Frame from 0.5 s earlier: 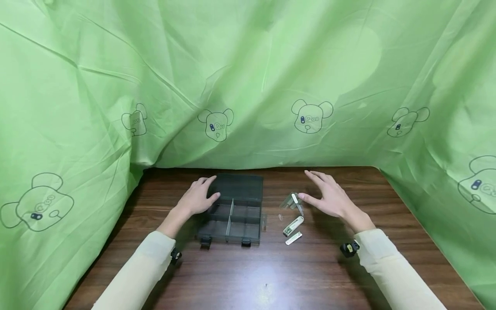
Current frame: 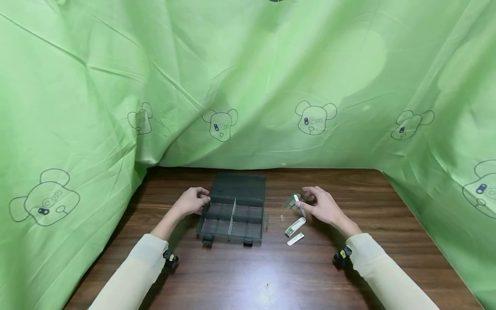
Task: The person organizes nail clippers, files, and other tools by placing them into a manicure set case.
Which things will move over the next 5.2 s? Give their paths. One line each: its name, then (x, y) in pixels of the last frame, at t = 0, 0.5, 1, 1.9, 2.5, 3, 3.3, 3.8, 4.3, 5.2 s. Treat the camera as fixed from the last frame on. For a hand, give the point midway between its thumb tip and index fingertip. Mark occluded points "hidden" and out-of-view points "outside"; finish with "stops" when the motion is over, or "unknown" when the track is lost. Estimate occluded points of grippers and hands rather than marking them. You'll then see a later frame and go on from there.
tiny metal piece: hidden hidden hidden (308, 211) (290, 201) (256, 202) (246, 204) (244, 206) (241, 211) (241, 211)
right hand: (300, 197) (301, 205) (303, 205) (306, 209) (291, 203) (255, 203) (244, 205) (243, 206) (256, 202) (281, 219)

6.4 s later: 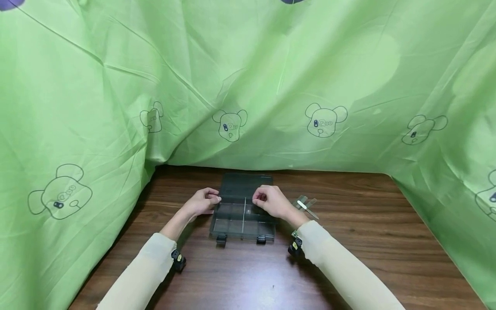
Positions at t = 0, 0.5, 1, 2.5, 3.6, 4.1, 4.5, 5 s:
pointed metal nail file: (307, 209) (305, 208) (304, 208) (265, 203) (251, 220) (257, 227) stops
right hand: (252, 202) (273, 195) (299, 202) (266, 206) (250, 223) (259, 217) (286, 203) (305, 202)

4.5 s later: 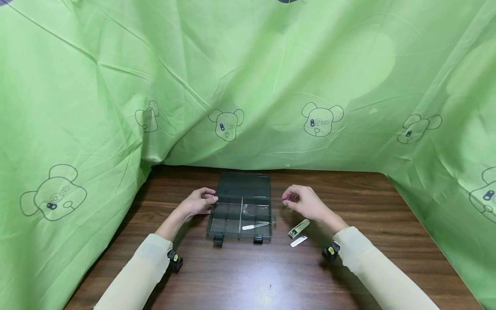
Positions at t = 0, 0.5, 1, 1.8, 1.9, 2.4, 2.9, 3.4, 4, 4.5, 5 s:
slim metal manicure tool: (304, 204) (302, 205) (302, 206) (285, 207) (277, 208) (254, 215) (253, 220) (255, 225) stops
right hand: (283, 203) (302, 202) (305, 208) (289, 211) (281, 211) (257, 219) (255, 221) (276, 204) (295, 204) (297, 208) (297, 210)

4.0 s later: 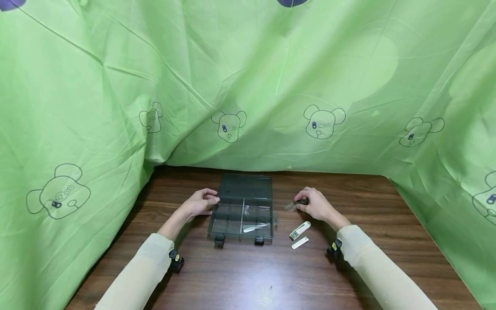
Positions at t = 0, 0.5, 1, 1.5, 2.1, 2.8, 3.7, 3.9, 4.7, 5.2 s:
slim metal manicure tool: (295, 207) (295, 208) (294, 210) (269, 208) (252, 220) (255, 226) stops
metal tweezers: (292, 204) (292, 204) (292, 204) (292, 204) (292, 204) hidden (292, 203) (292, 205) (282, 201) (263, 204)
right hand: (296, 205) (299, 209) (299, 212) (273, 211) (255, 222) (262, 209) (293, 206) (294, 207) (285, 204) (266, 208)

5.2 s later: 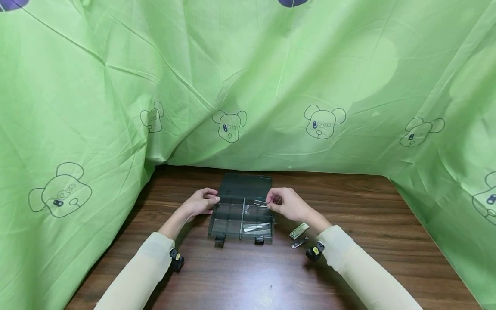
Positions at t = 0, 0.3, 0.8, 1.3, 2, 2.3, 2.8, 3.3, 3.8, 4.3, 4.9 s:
metal tweezers: (263, 203) (255, 209) (252, 214) (251, 218) (252, 220) (253, 222) (255, 226) (255, 226) (255, 226) hidden hidden
right hand: (267, 207) (259, 212) (255, 218) (254, 220) (255, 222) (255, 222) (270, 215) (294, 222) (301, 230) (298, 235) (295, 232)

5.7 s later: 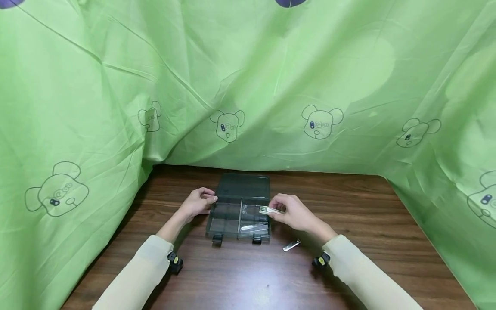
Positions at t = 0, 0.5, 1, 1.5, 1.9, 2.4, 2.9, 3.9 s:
large silver nail clipper: (270, 211) (245, 209) (225, 217) (225, 224) stops
small silver nail clipper: (291, 245) (291, 245) (291, 245) (291, 245) (291, 245) (290, 247) (289, 244) (234, 219)
right hand: (268, 215) (242, 212) (222, 220) (223, 217) (254, 219) (286, 241) (290, 248) (234, 222)

